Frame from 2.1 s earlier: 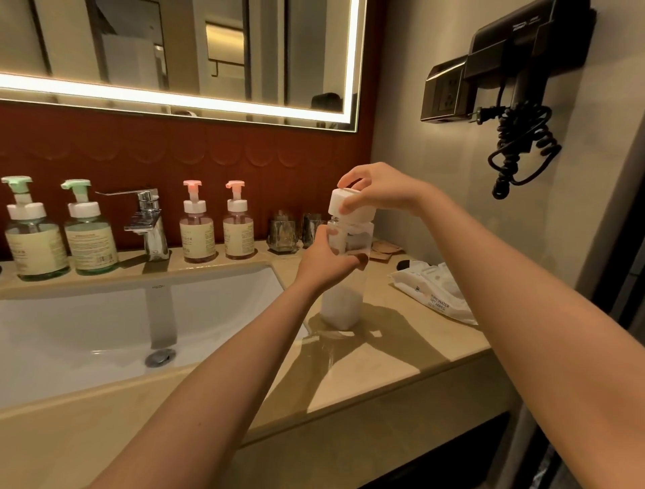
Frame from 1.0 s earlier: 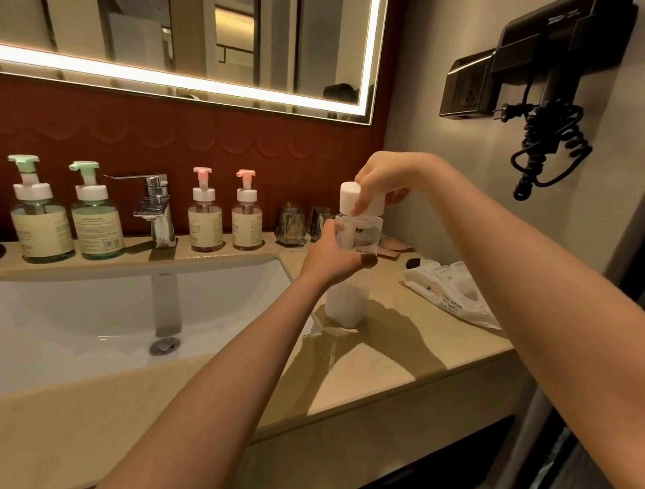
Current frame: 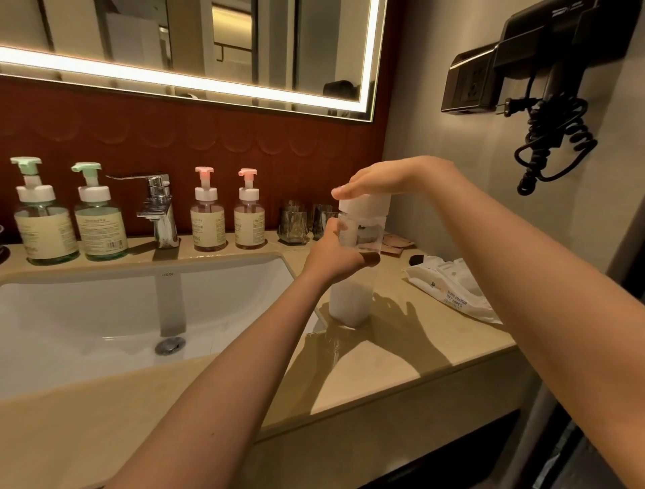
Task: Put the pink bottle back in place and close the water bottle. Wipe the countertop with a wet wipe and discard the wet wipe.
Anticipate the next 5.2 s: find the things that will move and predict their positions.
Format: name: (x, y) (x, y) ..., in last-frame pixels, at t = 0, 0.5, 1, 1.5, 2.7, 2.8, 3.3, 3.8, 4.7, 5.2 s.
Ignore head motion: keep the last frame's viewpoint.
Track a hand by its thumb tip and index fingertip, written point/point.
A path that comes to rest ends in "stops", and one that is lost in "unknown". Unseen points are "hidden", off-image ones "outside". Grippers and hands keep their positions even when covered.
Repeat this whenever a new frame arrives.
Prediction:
clear plastic water bottle: (356, 271) (357, 272) (351, 271) (350, 270) (354, 236) (361, 230) (361, 220) stops
white water bottle cap: (365, 204) (369, 206) (357, 205) (357, 206) (365, 188) (368, 183) stops
white wet wipe: hidden hidden hidden hidden hidden hidden hidden hidden (459, 269) (439, 234)
left hand: (376, 254)/(349, 223) (377, 256)/(351, 224) (370, 254)/(344, 224) (373, 255)/(345, 227) (373, 224)/(346, 205) (377, 220)/(350, 200) (360, 219)/(347, 220) (365, 225)/(356, 224) (441, 281)/(443, 270) (434, 237)/(425, 237)
right hand: (330, 192)/(347, 184) (334, 188)/(366, 180) (325, 194)/(343, 193) (335, 186)/(367, 188) (362, 240)/(372, 206) (353, 239)/(373, 206) (355, 226)/(376, 213) (367, 236)/(383, 220) (466, 274)/(471, 273) (450, 233)/(447, 227)

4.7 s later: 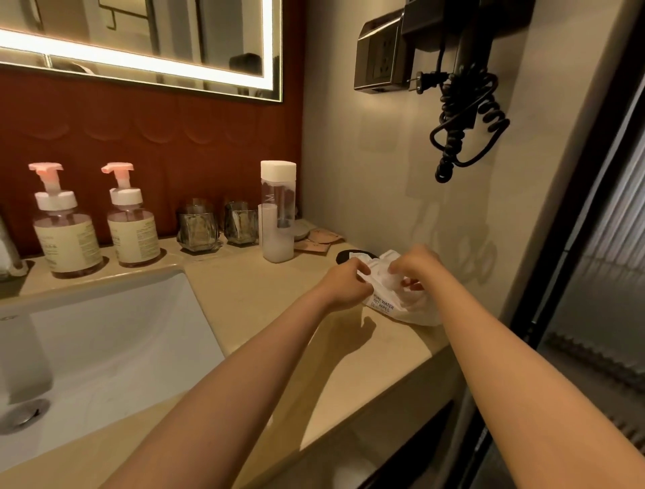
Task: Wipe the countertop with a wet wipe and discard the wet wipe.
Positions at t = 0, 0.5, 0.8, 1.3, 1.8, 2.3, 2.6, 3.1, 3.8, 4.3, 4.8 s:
white wet wipe: (384, 267) (358, 233) (318, 232) (274, 259) (218, 272) (225, 278) (260, 287) (265, 292) (253, 290) (233, 271) (228, 280)
left hand: (366, 285)/(368, 270) (353, 236)/(345, 236) (302, 235)/(296, 222) (248, 254)/(246, 229) (206, 259)/(211, 242) (205, 232)/(212, 239) (219, 270)/(207, 273) (241, 282)/(220, 271) (246, 296)/(251, 285) (228, 278)/(232, 264) (222, 294)/(227, 272)
right hand: (392, 271)/(397, 270) (370, 231)/(366, 224) (339, 227)/(336, 223) (299, 236)/(294, 232) (282, 249)/(282, 243) (221, 275)/(224, 252) (256, 277)/(263, 270) (275, 278)/(284, 275) (255, 289)/(255, 283) (236, 269)/(236, 262) (233, 282)/(231, 272)

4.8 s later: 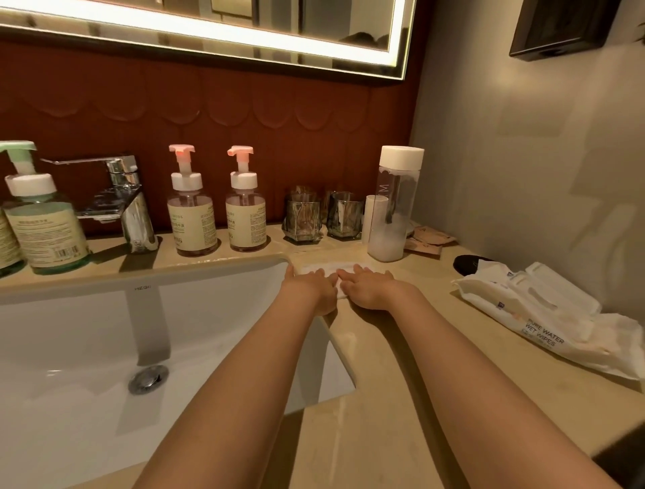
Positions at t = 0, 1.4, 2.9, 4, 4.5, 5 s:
white wet wipe: (336, 276) (393, 335) (404, 419) (290, 475) outside outside
left hand: (331, 291)/(334, 267) (387, 351)/(389, 323) (393, 452)/(395, 389) outside/(277, 427) outside/(179, 461) outside
right hand: (342, 279)/(337, 267) (402, 347)/(398, 320) (416, 434)/(398, 381) outside/(293, 411) outside/(193, 448) outside

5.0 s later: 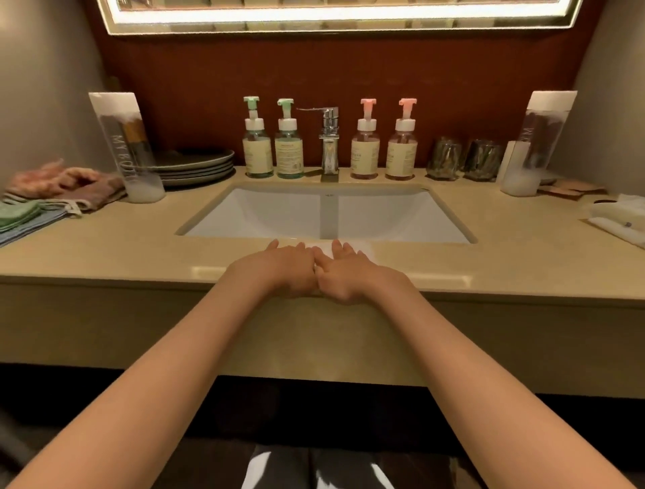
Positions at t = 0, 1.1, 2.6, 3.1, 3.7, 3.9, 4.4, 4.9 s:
white wet wipe: (322, 253) (167, 246) (110, 215) (166, 202) (170, 212) (157, 222) (142, 246) (208, 244)
left hand: (316, 275)/(320, 249) (156, 259)/(157, 238) (107, 227)/(106, 214) (162, 212)/(161, 204) (166, 224)/(164, 210) (151, 235)/(153, 218) (135, 263)/(144, 239) (207, 255)/(211, 238)
right hand: (313, 262)/(312, 242) (160, 264)/(157, 239) (111, 231)/(109, 210) (164, 216)/(164, 198) (169, 227)/(167, 208) (154, 234)/(156, 216) (142, 254)/(149, 237) (210, 256)/(210, 232)

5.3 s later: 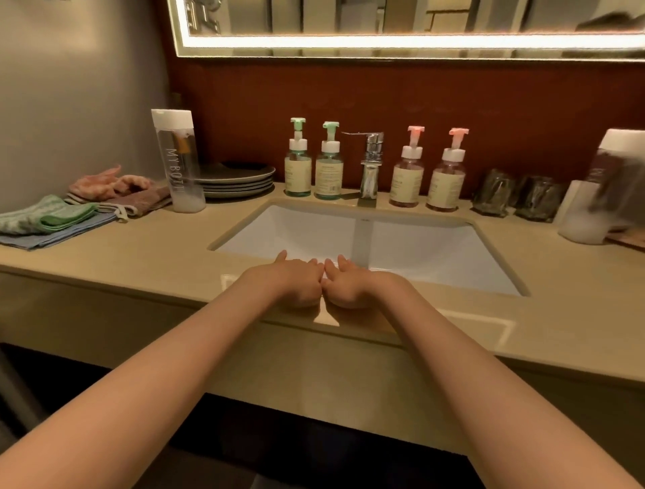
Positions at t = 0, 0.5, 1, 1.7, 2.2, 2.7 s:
white wet wipe: (322, 272) (382, 288) (475, 258) outside outside outside
left hand: (317, 285)/(327, 260) (385, 267)/(388, 267) (473, 224)/(478, 222) outside outside outside
right hand: (319, 279)/(323, 255) (392, 279)/(391, 273) (477, 240)/(479, 233) outside outside outside

